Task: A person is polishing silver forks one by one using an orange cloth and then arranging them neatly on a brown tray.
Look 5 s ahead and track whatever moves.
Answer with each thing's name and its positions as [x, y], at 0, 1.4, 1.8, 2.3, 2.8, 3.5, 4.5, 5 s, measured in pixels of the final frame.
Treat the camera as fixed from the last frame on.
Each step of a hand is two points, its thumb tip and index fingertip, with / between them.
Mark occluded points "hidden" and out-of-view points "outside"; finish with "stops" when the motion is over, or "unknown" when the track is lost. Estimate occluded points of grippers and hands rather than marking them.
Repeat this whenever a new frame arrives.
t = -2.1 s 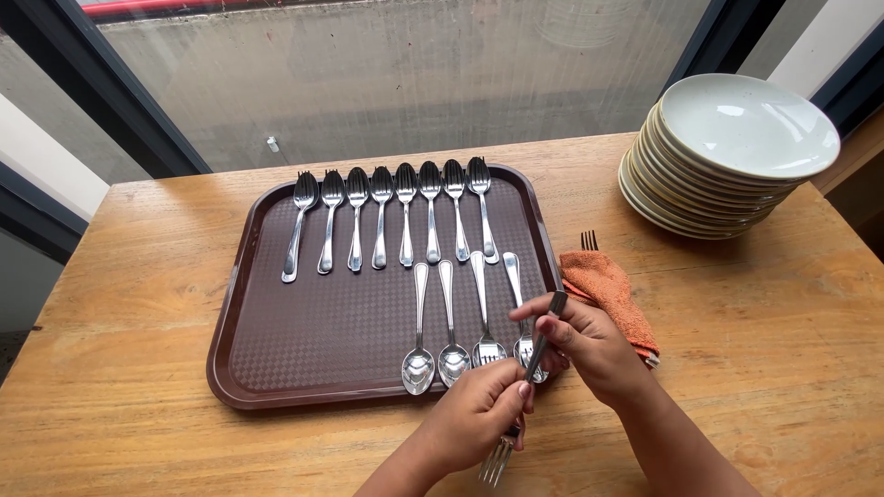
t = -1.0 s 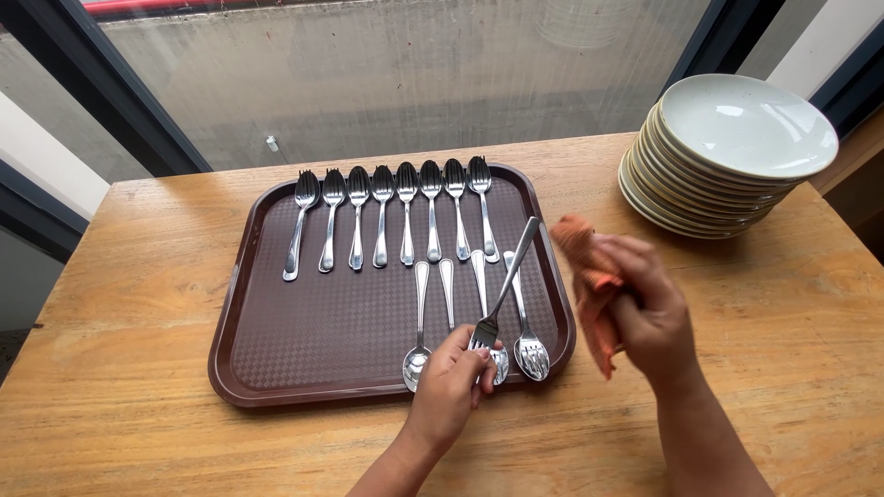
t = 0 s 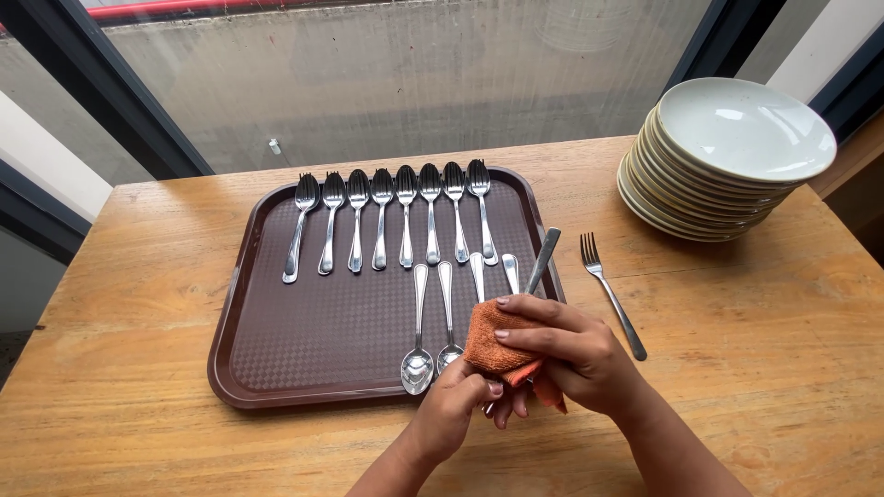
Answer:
silver fork: [526, 301] [524, 336] [516, 339] [516, 338] [530, 334] stops
orange cloth: [506, 348] [547, 310] [531, 330] [540, 310] [556, 299] [527, 338] [548, 302] [555, 295]
left hand: [496, 387]/[519, 394] [495, 403]/[518, 387] [485, 398]/[516, 379] [485, 397]/[513, 383] [490, 394]/[515, 384] [493, 399]/[521, 374] [492, 400]/[515, 384] [491, 399]/[514, 385]
right hand: [532, 339]/[503, 338] [573, 304]/[546, 295] [562, 323]/[530, 318] [570, 307]/[542, 292] [590, 297]/[557, 285] [558, 329]/[523, 325] [579, 301]/[549, 286] [590, 297]/[556, 280]

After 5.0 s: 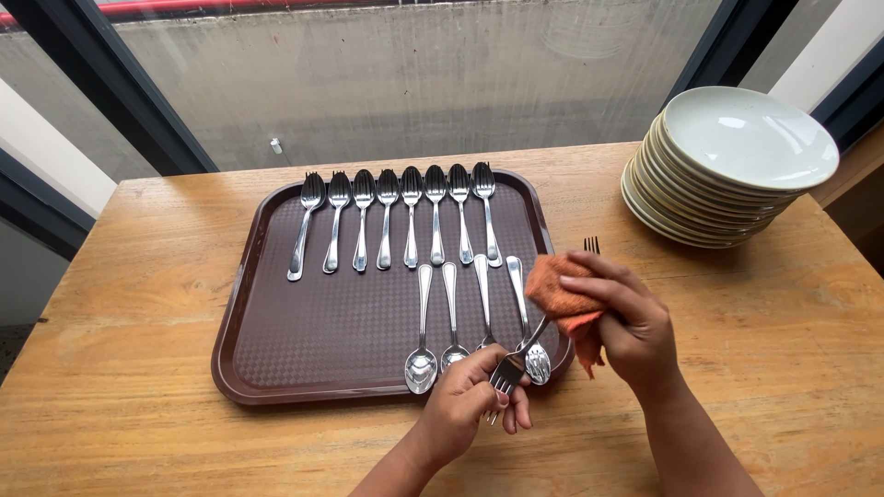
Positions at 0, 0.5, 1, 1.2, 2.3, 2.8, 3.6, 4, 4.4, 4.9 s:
silver fork: [533, 335] [537, 337] [535, 335] [531, 332] [533, 336] [526, 339] [530, 343] [538, 337] [520, 310] [548, 338]
orange cloth: [565, 298] [571, 294] [563, 298] [533, 348] [562, 299] [543, 339] [555, 320] [586, 288] [591, 313] [597, 327]
left hand: [499, 400]/[522, 387] [500, 404]/[527, 390] [498, 400]/[523, 387] [502, 392]/[517, 392] [499, 404]/[522, 389] [496, 397]/[524, 384] [503, 405]/[521, 393] [498, 396]/[523, 387] [487, 370]/[516, 345] [507, 388]/[528, 344]
right hand: [600, 302]/[566, 284] [610, 302]/[576, 280] [598, 300]/[562, 284] [574, 331]/[534, 328] [595, 305]/[562, 284] [578, 337]/[541, 330] [585, 319]/[554, 309] [625, 297]/[593, 274] [610, 299]/[600, 279] [603, 272]/[596, 277]

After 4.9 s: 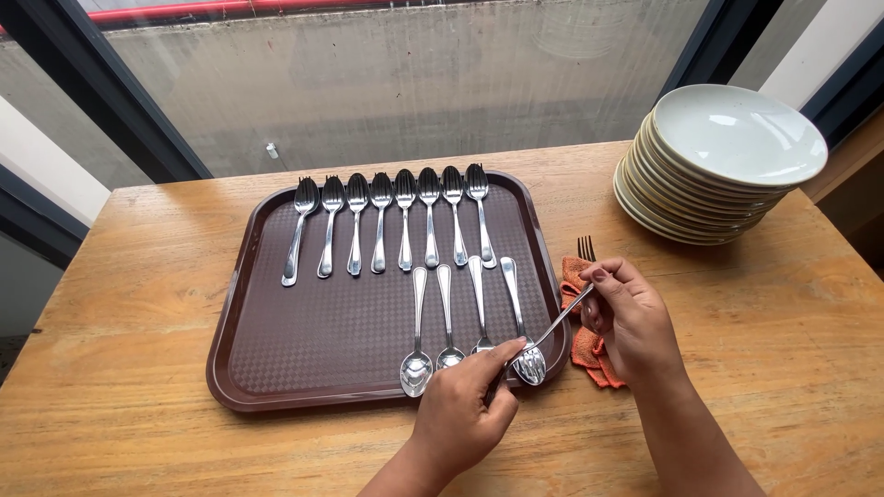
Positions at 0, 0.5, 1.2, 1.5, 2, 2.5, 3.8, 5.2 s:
silver fork: [541, 338] [526, 327] [509, 321] [527, 334] [523, 333] [523, 338] [524, 333] [522, 329]
orange cloth: [586, 326] [586, 326] [567, 303] [557, 303] [553, 300] [536, 327] [553, 303] [527, 333]
left hand: [501, 390]/[521, 345] [506, 368]/[523, 377] [494, 358]/[515, 366] [506, 376]/[526, 386] [497, 364]/[521, 387] stops
right hand: [596, 272]/[588, 276] [609, 269]/[594, 245] [592, 305]/[569, 266] [594, 307]/[554, 280] [579, 303]/[549, 276] [564, 324]/[527, 308] [583, 309]/[549, 276] [559, 328]/[521, 310]

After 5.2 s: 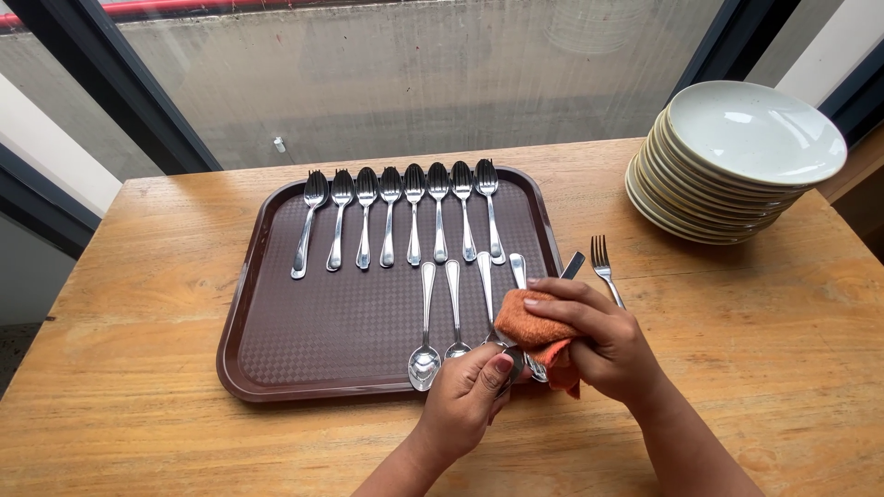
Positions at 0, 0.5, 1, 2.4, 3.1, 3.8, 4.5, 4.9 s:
silver fork: [530, 326] [531, 327] [541, 339] [533, 337] [523, 324] [513, 294] [478, 269] [474, 284]
orange cloth: [536, 330] [535, 333] [564, 315] [550, 325] [529, 332] [629, 271] [662, 305] [662, 305]
left hand: [506, 356]/[524, 383] [503, 356]/[525, 382] [537, 383]/[508, 399] [520, 373]/[519, 386] [482, 358]/[504, 372] [477, 342]/[502, 347] [458, 340]/[452, 296] [353, 298]/[343, 265]
right hand: [568, 325]/[530, 307] [566, 325]/[530, 309] [596, 313]/[557, 292] [578, 322]/[543, 302] [572, 324]/[539, 301] [658, 277]/[638, 237] [473, 284]/[466, 286] [481, 273]/[463, 259]

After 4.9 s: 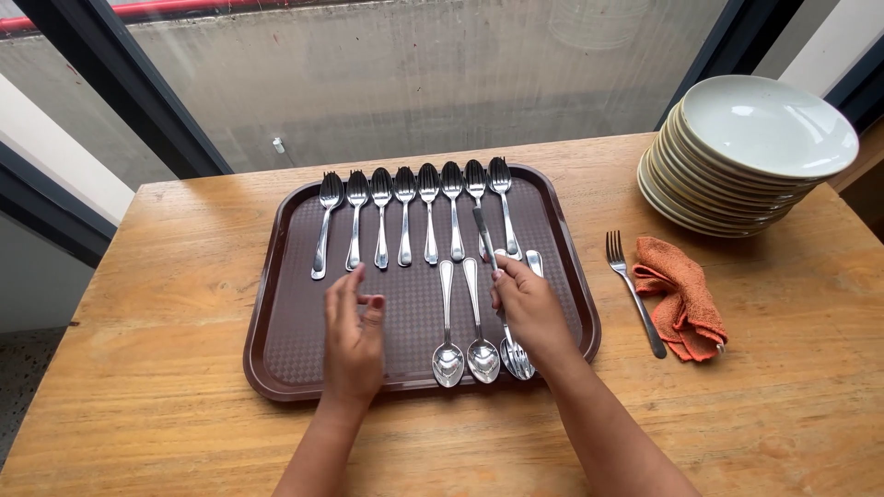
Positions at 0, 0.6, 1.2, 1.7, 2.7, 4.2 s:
silver fork: [497, 283] [475, 315] stops
silver fork: [635, 295] [635, 295] [635, 295] [635, 295] [554, 295] [519, 314]
orange cloth: [681, 298] [681, 298] [681, 298] [681, 298] [681, 298] [581, 280]
left hand: [380, 299]/[366, 267] [338, 291]/[322, 268] [339, 290]/[327, 268] [350, 293]/[334, 269] [555, 346]/[561, 345] [506, 336]/[508, 355]
right hand: [502, 272]/[483, 259] [472, 314]/[475, 293] [472, 319]/[477, 296] [518, 287]/[522, 273] [552, 300]/[558, 284] [598, 291]/[584, 270]

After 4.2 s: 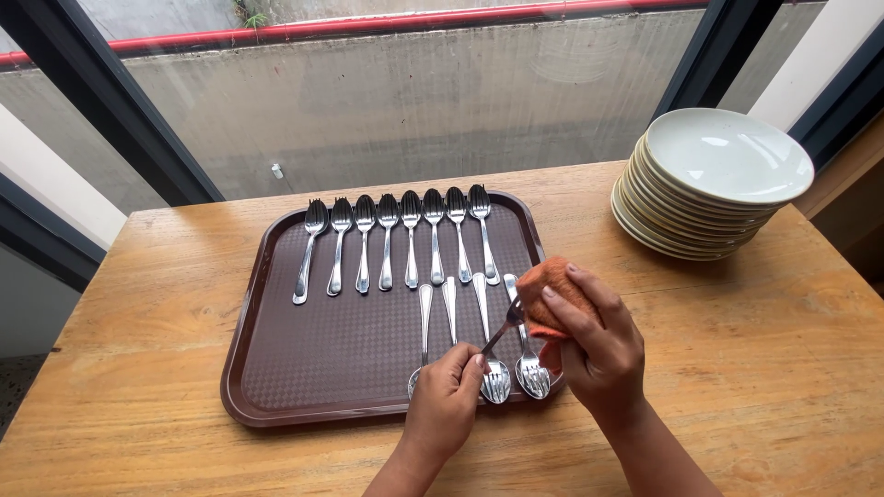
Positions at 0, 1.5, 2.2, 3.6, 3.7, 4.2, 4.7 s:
orange cloth: [547, 304] [524, 321] [545, 309] [506, 336] [511, 335] [546, 312] [525, 318]
right hand: [566, 315]/[551, 294] [557, 329]/[525, 304] [576, 319]/[544, 287] [536, 339]/[503, 332] [543, 336]/[508, 324] [571, 318]/[541, 290] [560, 328]/[526, 304]

